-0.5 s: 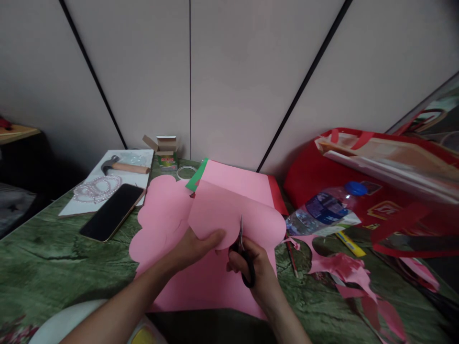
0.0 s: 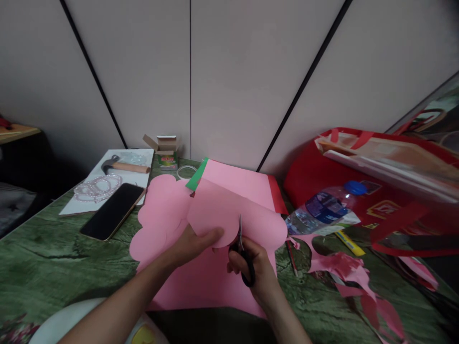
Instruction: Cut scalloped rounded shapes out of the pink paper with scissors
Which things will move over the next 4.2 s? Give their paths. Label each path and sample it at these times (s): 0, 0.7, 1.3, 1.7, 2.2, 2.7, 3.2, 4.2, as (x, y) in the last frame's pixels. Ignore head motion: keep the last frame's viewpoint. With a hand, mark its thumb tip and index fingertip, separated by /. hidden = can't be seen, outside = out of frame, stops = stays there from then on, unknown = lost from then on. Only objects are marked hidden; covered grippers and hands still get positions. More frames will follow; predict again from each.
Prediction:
pink paper sheet with a round shape: (235, 215) (236, 214) (247, 212) (240, 211) stops
left hand: (222, 230)/(220, 236) (222, 229)/(217, 238) (223, 225)/(219, 226) (226, 221)/(223, 228) (227, 231)/(224, 237) (227, 232)/(225, 236) stops
right hand: (227, 251)/(230, 254) (227, 252)/(229, 253) (228, 246)/(227, 243) (228, 245)/(224, 246) (225, 248)/(224, 243) (226, 247)/(223, 242) (225, 248)/(226, 248) (225, 248)/(226, 247)

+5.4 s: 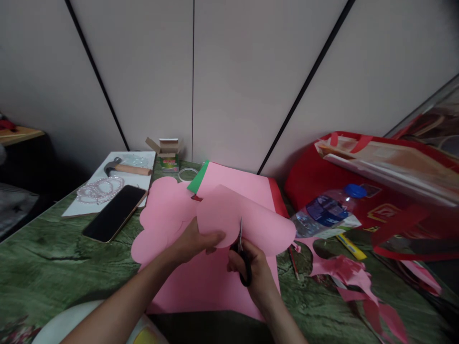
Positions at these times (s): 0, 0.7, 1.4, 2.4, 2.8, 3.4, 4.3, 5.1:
left hand: (227, 235)/(223, 235) (226, 233)/(223, 233) (229, 232)/(225, 245) (230, 235)/(230, 237) (229, 234)/(228, 232) (228, 235)/(225, 233) (227, 234)/(224, 229) (230, 238)/(228, 230)

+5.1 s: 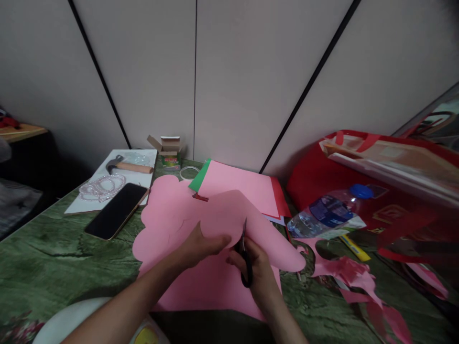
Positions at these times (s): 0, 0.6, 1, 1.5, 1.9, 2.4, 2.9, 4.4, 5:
pink paper sheet with a round shape: (246, 219) (248, 218) (246, 218) (245, 221) (246, 223) (245, 224) (244, 222) (255, 225) (255, 225)
left hand: (232, 237)/(230, 229) (232, 238)/(228, 231) (229, 236)/(226, 233) (221, 219)/(223, 215) (218, 219)/(218, 218) (217, 219)/(216, 220) (218, 217)/(213, 222) (224, 225)/(220, 229) (224, 225)/(221, 227)

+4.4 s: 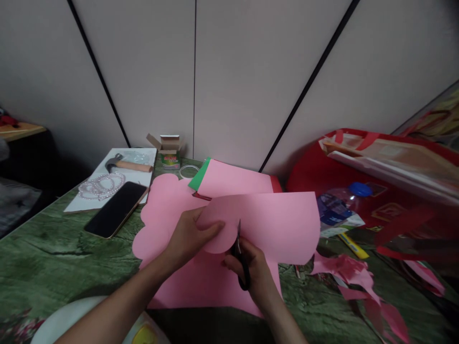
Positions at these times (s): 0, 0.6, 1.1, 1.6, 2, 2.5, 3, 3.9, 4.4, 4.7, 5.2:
pink paper sheet with a round shape: (255, 223) (255, 223) (256, 226) (257, 230) (257, 231) (258, 233) (258, 233) (261, 231) (260, 231) (257, 233) (256, 232)
left hand: (224, 223)/(220, 227) (224, 223)/(221, 225) (223, 222)/(221, 219) (221, 220)/(221, 210) (220, 219)/(220, 208) (220, 219)/(219, 206) (220, 219)/(219, 204) (220, 214)/(216, 228) (226, 221)/(225, 244) (230, 230)/(227, 253) (230, 229)/(226, 252)

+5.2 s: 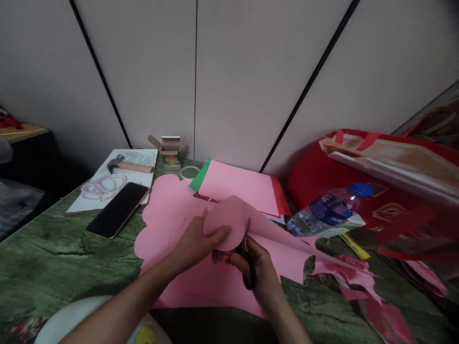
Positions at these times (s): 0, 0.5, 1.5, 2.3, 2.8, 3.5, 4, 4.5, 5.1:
pink paper sheet with a round shape: (257, 232) (256, 232) (254, 230) (253, 229) (253, 230) (252, 229) (251, 229) (251, 229) (240, 225)
left hand: (231, 229)/(228, 252) (230, 229)/(228, 251) (229, 228)/(224, 249) (228, 227)/(223, 245) (227, 225)/(220, 245) (226, 222)/(218, 244) (226, 221)/(218, 242) (230, 221)/(228, 245) (233, 235)/(227, 260)

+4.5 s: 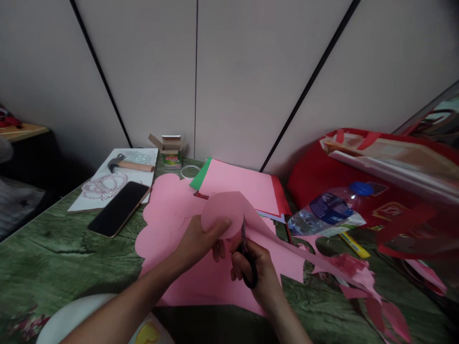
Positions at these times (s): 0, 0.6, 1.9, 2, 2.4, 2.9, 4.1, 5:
pink paper sheet with a round shape: (252, 227) (241, 224) (236, 221) (236, 221) (236, 223) (236, 222) (234, 220) (233, 219)
left hand: (230, 220)/(229, 244) (234, 234)/(228, 258) (231, 231)/(222, 252) (231, 231)/(221, 252) (232, 234)/(221, 253) (232, 235)/(221, 253) (231, 232)/(220, 251) (228, 228)/(218, 250)

